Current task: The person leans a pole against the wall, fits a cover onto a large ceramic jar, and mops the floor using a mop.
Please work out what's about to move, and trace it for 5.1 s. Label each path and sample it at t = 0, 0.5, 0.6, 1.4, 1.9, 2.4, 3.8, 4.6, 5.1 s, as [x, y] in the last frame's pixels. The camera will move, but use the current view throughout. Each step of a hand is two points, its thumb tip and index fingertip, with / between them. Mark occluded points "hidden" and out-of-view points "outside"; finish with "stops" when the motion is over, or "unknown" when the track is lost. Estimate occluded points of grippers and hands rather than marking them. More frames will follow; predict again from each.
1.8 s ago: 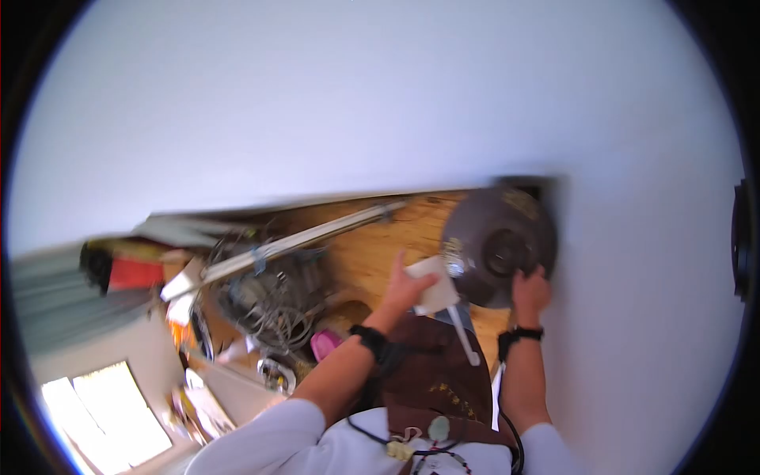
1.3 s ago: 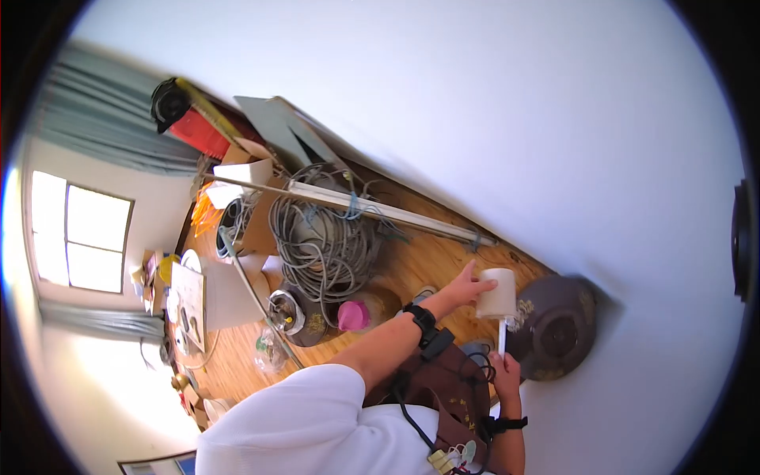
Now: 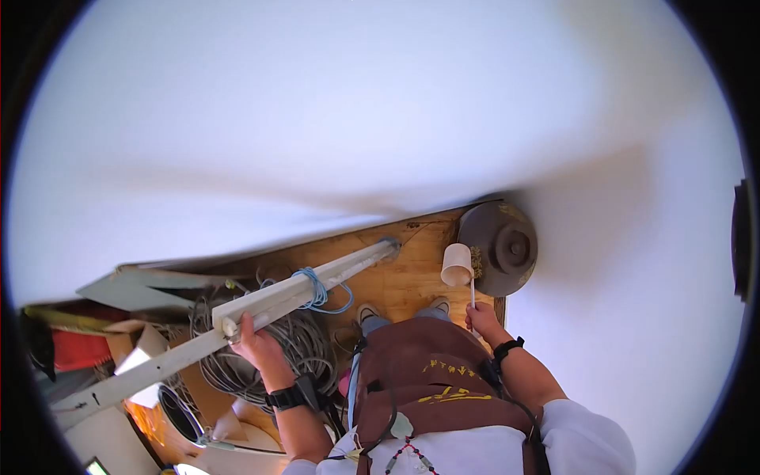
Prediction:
white long-handled ladle: [458, 268] [535, 295] [546, 301] [575, 323] [560, 353] [570, 352] [584, 350] [597, 283] [552, 238]
bundle of poles tied with blue wire: [285, 297] [373, 214] [403, 193] hidden [719, 218] [692, 189] [631, 141] [624, 164] [624, 164]
left hand: [247, 315]/[229, 307] [604, 230]/[590, 177] [691, 220]/[686, 149] unknown
right hand: [467, 307]/[465, 310] [521, 329]/[519, 334] [528, 334]/[527, 339] [542, 350]/[535, 354] [519, 379]/[514, 378] [527, 380]/[523, 378] [543, 383]/[538, 383] [575, 293]/[573, 298] [546, 292]/[549, 289]

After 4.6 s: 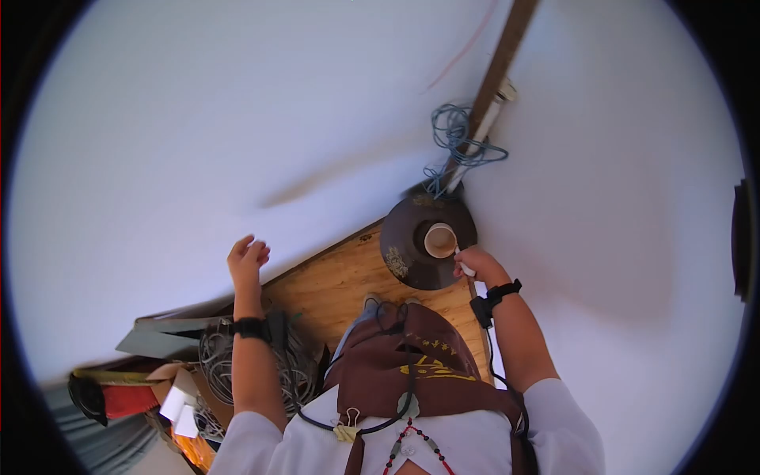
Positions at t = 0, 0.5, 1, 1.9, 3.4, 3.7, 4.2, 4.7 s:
white long-handled ladle: [443, 242] [421, 219] [430, 225] [439, 222] stops
black and yellow screwdriver: hidden hidden [297, 443] [297, 443] outside outside outside outside
left hand: [258, 242]/[255, 236] [268, 314]/[268, 311] [337, 368]/[334, 368] [352, 420]/[354, 420] outside outside outside outside
right hand: [456, 258]/[456, 263] [452, 265]/[458, 262] [459, 268]/[462, 263] [459, 249]/[463, 249] [406, 417]/[404, 416] [411, 421]/[413, 422] outside [356, 463]/[357, 460]

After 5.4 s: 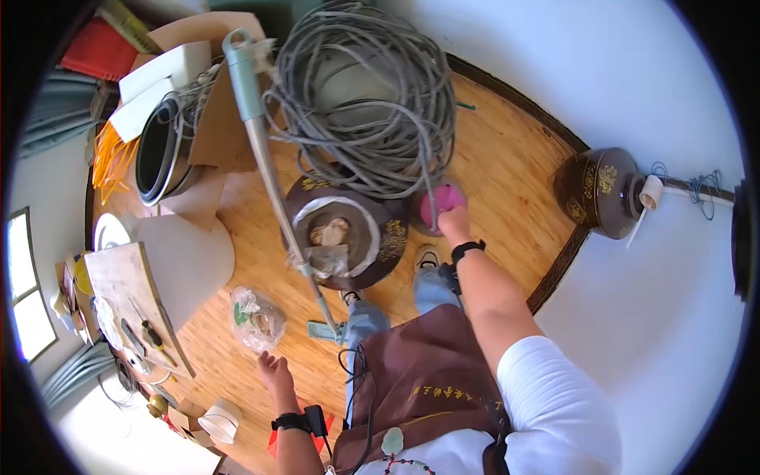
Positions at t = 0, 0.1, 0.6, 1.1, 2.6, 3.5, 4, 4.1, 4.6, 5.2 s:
plastic jar with pink lid: [438, 207] [438, 205] [458, 222] [490, 273] hidden [494, 291] stops
flat mop with metal handle: [299, 259] [299, 259] [299, 259] [299, 259] [219, 273] [224, 245] stops
large brown ceramic jar: [349, 230] [349, 230] [349, 230] [349, 230] [334, 227] [338, 222] [352, 230] [357, 231] [389, 242] [389, 242]
plastic-wrapped jar cover: [334, 237] [334, 237] [334, 237] [334, 237] [335, 238] [331, 237] [348, 248] [352, 249] [389, 257] [387, 257]
left hand: [280, 359]/[263, 351] [303, 354]/[289, 344] [313, 329]/[303, 317] [326, 306]/[318, 293] [195, 247]/[195, 249] [312, 242]/[291, 228] [325, 252]/[310, 240] [329, 251]/[315, 236] [372, 245]/[368, 222] [366, 248]/[360, 227]
right hand: [444, 210]/[449, 209] [445, 208]/[444, 205] [474, 224]/[472, 228] [508, 285]/[507, 285] [351, 227]/[367, 205] [353, 230]/[368, 215] [369, 247]/[386, 236] [375, 252]/[392, 242] [403, 272]/[422, 272] [405, 275]/[427, 270]

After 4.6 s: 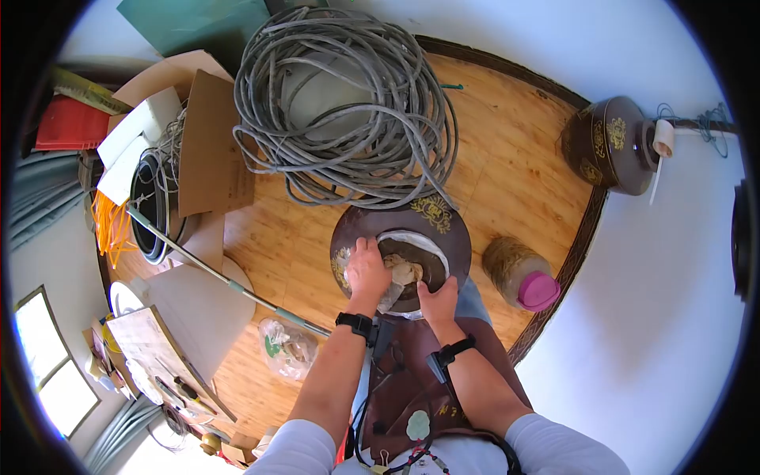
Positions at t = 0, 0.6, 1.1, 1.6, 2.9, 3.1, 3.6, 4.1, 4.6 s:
flat mop with metal handle: [233, 285] [233, 285] [233, 285] [233, 285] [233, 285] [233, 285] [233, 285] [233, 285] [268, 296]
large brown ceramic jar: [401, 249] [401, 249] [401, 249] [401, 249] [402, 253] [408, 251] [429, 244] [434, 238] [431, 236]
plastic-wrapped jar cover: [404, 272] [402, 273] [376, 340] [394, 318] [400, 268] [408, 269] [437, 256] [444, 251] [452, 250]
left hand: [382, 265]/[372, 241] [376, 270]/[365, 249] [354, 344]/[336, 334] [372, 326]/[353, 317] [381, 274]/[360, 271] [388, 276]/[366, 273] [414, 249]/[400, 241] [340, 266]/[323, 257] [282, 301]/[268, 312]
right hand: [421, 284]/[442, 281] [423, 290]/[447, 279] [402, 350]/[412, 327] [420, 322]/[433, 298] [425, 252]/[421, 233] [434, 255]/[429, 233] [458, 258]/[471, 242] [466, 257]/[483, 236] [468, 254]/[482, 233]

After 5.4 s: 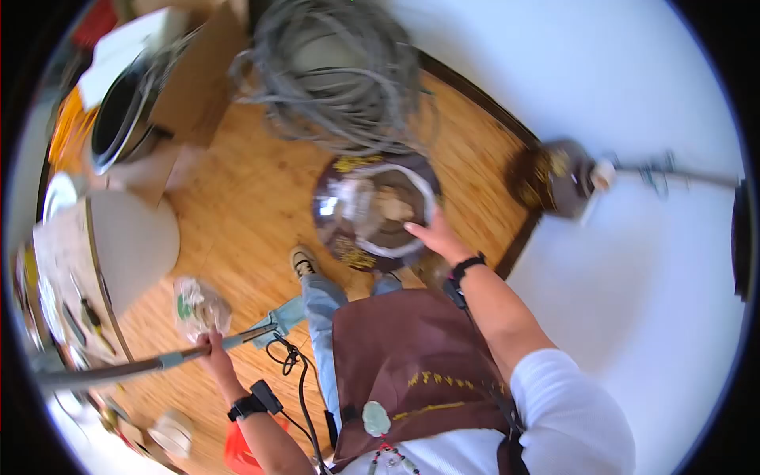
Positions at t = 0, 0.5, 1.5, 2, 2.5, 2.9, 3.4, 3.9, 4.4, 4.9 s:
plastic jar with pink lid: [454, 271] [454, 271] [457, 325] [450, 356] [569, 418] hidden hidden hidden hidden hidden
flat mop with metal handle: [178, 357] [258, 376] [318, 393] [394, 371] [523, 389] [603, 261] [655, 163] [625, 93] [553, 60] [581, 102]
left hand: [214, 330]/[216, 340] [302, 338]/[299, 345] [386, 357]/[381, 357] [455, 348]/[449, 350] [565, 390]/[568, 388] unknown
right hand: [409, 224]/[423, 201] [494, 307]/[502, 303] [465, 328]/[460, 330] [448, 366]/[447, 364] [520, 366]/[537, 347] [530, 233]/[532, 231] [590, 152]/[597, 153] [568, 88]/[570, 93] [497, 58]/[502, 63] [502, 107]/[509, 107]

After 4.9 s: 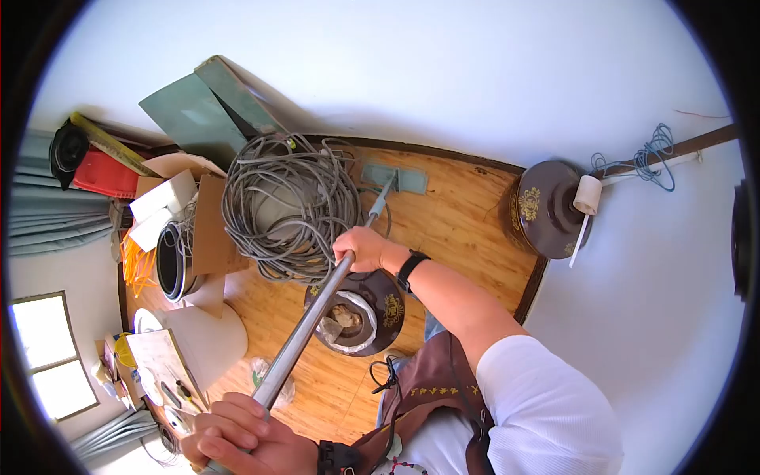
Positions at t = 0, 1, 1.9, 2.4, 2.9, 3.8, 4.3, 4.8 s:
flat mop with metal handle: [340, 273] [510, 262] [356, 180] [381, 292] [391, 468] [438, 334] outside outside
left hand: [204, 441]/[233, 447] outside [160, 283]/[196, 309] outside outside outside outside unknown
right hand: [340, 262]/[347, 259] [456, 230]/[466, 238] [330, 181]/[340, 182] [356, 262]/[369, 257] [373, 402]/[381, 395] [418, 265]/[426, 265] [372, 409]/[379, 408] [356, 457]/[360, 457]

